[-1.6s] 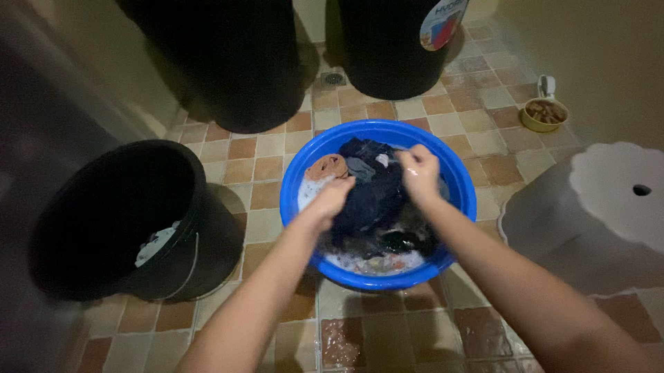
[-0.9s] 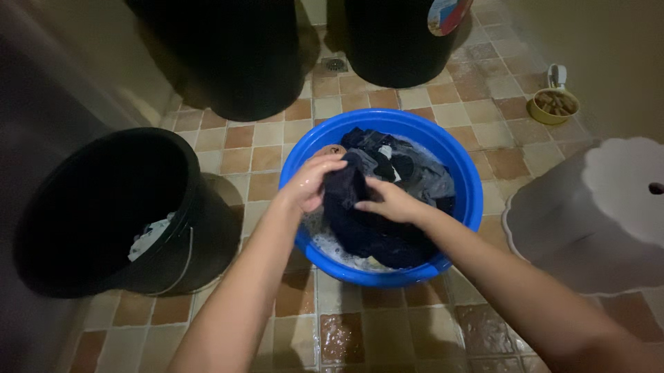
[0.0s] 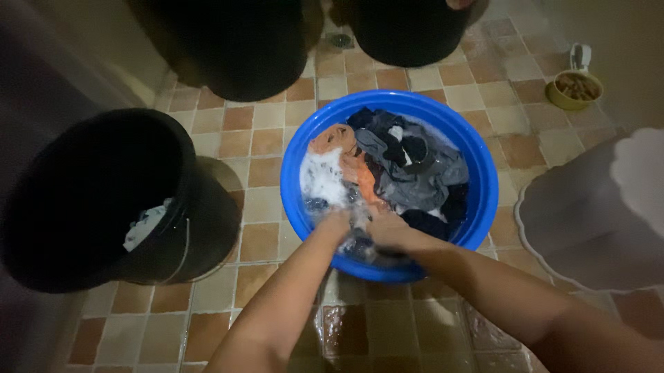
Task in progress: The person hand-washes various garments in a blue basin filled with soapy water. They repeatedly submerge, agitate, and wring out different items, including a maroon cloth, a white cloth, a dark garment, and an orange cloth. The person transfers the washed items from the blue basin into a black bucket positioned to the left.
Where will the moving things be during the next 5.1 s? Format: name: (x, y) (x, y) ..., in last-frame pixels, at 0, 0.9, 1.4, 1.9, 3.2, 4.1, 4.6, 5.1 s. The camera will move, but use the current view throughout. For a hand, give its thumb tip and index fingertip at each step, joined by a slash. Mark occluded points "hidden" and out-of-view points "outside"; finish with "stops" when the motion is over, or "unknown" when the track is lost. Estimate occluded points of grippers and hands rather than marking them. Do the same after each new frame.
dark navy garment: (359, 240) (354, 178) (381, 222) (382, 188) (370, 194) (379, 191) (381, 235) (391, 186)
left hand: (348, 220)/(347, 211) (339, 116)/(318, 78) (355, 153)/(370, 159) (373, 142)/(393, 138) (340, 171)/(348, 179) (324, 111)/(320, 113) (355, 153)/(377, 159) (372, 130)/(371, 141)
right hand: (373, 242)/(370, 229) (372, 169)/(359, 165) (346, 133)/(351, 158) (414, 131)/(401, 136) (424, 135)/(414, 137) (413, 153)/(401, 167) (345, 154)/(346, 167) (423, 129)/(406, 149)

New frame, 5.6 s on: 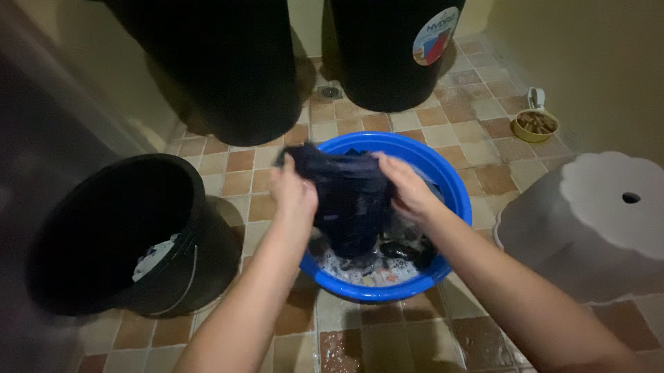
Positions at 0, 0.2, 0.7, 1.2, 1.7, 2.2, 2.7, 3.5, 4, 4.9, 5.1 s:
dark navy garment: (348, 199) (356, 208) (356, 213) (344, 245) (349, 247) (342, 197) (347, 179) (354, 187) (346, 197) (162, 224) (158, 263)
left hand: (287, 157)/(289, 153) (323, 177)/(341, 172) (340, 186)/(345, 193) (328, 245)/(326, 241) (352, 228)/(345, 223) (301, 164)/(301, 165) (351, 163)/(339, 157) (353, 167)/(357, 161) (327, 166)/(339, 174) (150, 229)/(115, 214) (203, 196)/(189, 185)
right hand: (383, 160)/(365, 162) (336, 154)/(334, 175) (359, 164)/(367, 178) (349, 269)/(341, 243) (353, 264)/(356, 233) (370, 190)/(361, 180) (355, 204)/(359, 176) (342, 217)/(344, 207) (352, 222)/(351, 201) (344, 196)/(338, 187) (384, 190)/(381, 187)

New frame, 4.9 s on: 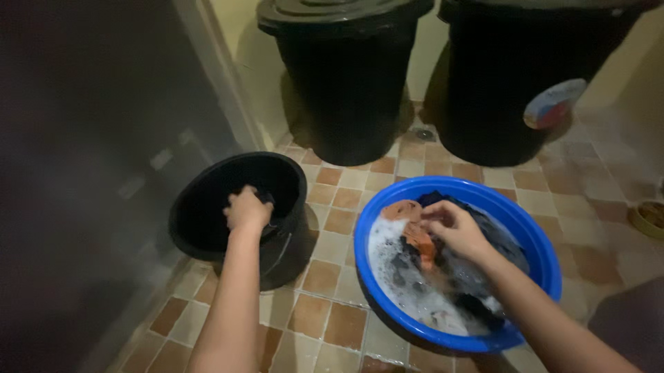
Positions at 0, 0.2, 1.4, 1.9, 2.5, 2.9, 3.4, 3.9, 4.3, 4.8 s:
dark navy garment: (259, 205) (248, 234) stops
white patterned cloth: (440, 316) (440, 316) (458, 267) (468, 234) (426, 293) (431, 291) (450, 231) (447, 277) (461, 245) (456, 224)
left hand: (269, 203)/(250, 184) (312, 189)/(304, 178) (459, 229)/(450, 238) (454, 195)/(442, 211) (414, 293)/(425, 279) (425, 278)/(423, 278) (414, 181)/(417, 179) (430, 212)/(446, 219) (462, 221)/(469, 229) (411, 193)/(434, 198)
right hand: (429, 224)/(424, 214) (466, 231)/(464, 228) (467, 235)/(466, 234) (491, 189)/(478, 196) (435, 303)/(433, 300) (439, 295)/(434, 296) (473, 237)/(464, 241) (432, 200)/(428, 216) (477, 207)/(474, 218) (495, 180)/(473, 190)

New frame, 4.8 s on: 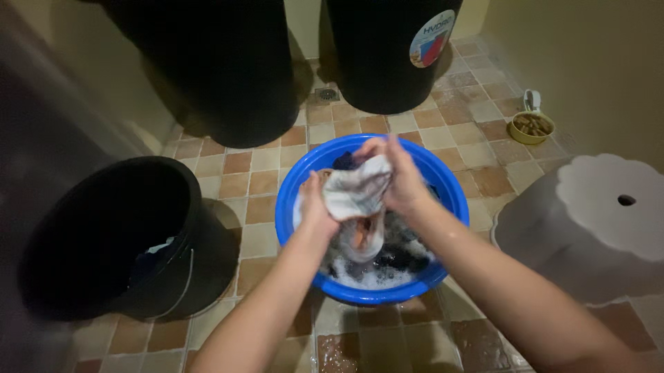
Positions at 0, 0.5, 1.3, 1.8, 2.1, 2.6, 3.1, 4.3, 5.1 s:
white patterned cloth: (359, 197) (365, 230) (357, 208) (370, 223) (380, 202) (366, 199) (366, 235) (364, 247) (374, 208)
left hand: (314, 171)/(339, 170) (364, 185)/(379, 199) (316, 182)/(328, 176) (354, 184)/(367, 195) (341, 174)/(358, 178) (318, 166)/(335, 172) (356, 189)/(371, 196) (345, 185)/(355, 184) (342, 193)/(354, 199)
right hand: (385, 139)/(368, 155) (354, 160)/(355, 173) (347, 173)/(344, 183) (373, 151)/(377, 174) (389, 156)/(380, 168) (391, 172)/(396, 177) (341, 169)/(345, 185) (328, 174)/(328, 186) (392, 206)/(381, 158)

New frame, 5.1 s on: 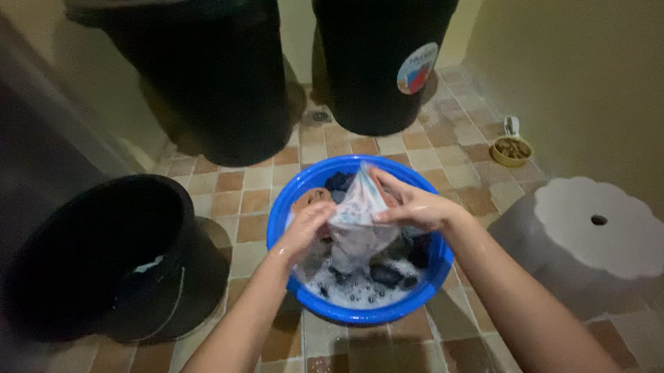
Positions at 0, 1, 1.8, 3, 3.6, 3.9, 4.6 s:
white patterned cloth: (361, 220) (363, 237) (356, 264) (370, 226) (362, 255) (348, 265) (330, 258)
left hand: (331, 205)/(342, 211) (365, 245)/(365, 248) (340, 198)/(354, 201) (330, 198)/(344, 206) (348, 199)/(360, 207) (333, 206)/(338, 214) (307, 234)/(305, 230)
right hand: (377, 218)/(367, 172) (385, 141)/(393, 163) (324, 189)/(329, 203) (381, 175)/(384, 188) (336, 178)/(346, 195) (313, 208)/(323, 223) (330, 245)/(341, 241)

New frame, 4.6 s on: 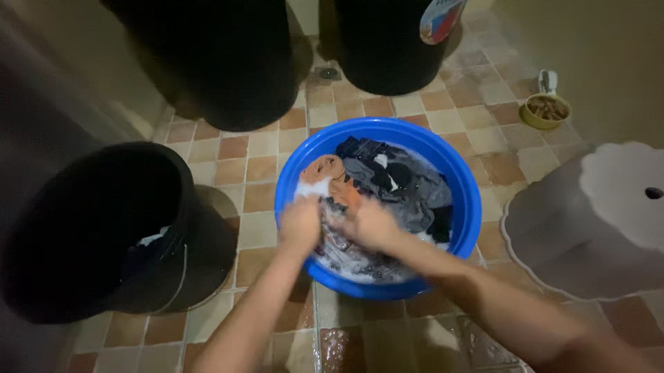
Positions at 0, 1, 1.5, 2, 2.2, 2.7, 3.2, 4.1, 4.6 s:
white patterned cloth: (340, 238) (363, 184) (373, 182) (357, 190) (354, 194) (344, 188) (150, 164) (156, 242) (156, 242)
left hand: (315, 212)/(313, 207) (354, 217)/(344, 199) (396, 192)/(385, 169) (363, 164)/(368, 156) (340, 159)/(351, 173) (339, 163)/(334, 169) (156, 173)/(132, 169) (339, 193)/(346, 181) (328, 198)/(323, 203)
right hand: (341, 226)/(353, 220) (405, 160)/(391, 158) (361, 231)/(350, 217) (342, 220)/(338, 210) (345, 226)/(349, 223) (334, 214)/(344, 183) (338, 202)/(342, 196) (373, 231)/(372, 228) (368, 226)/(368, 224)

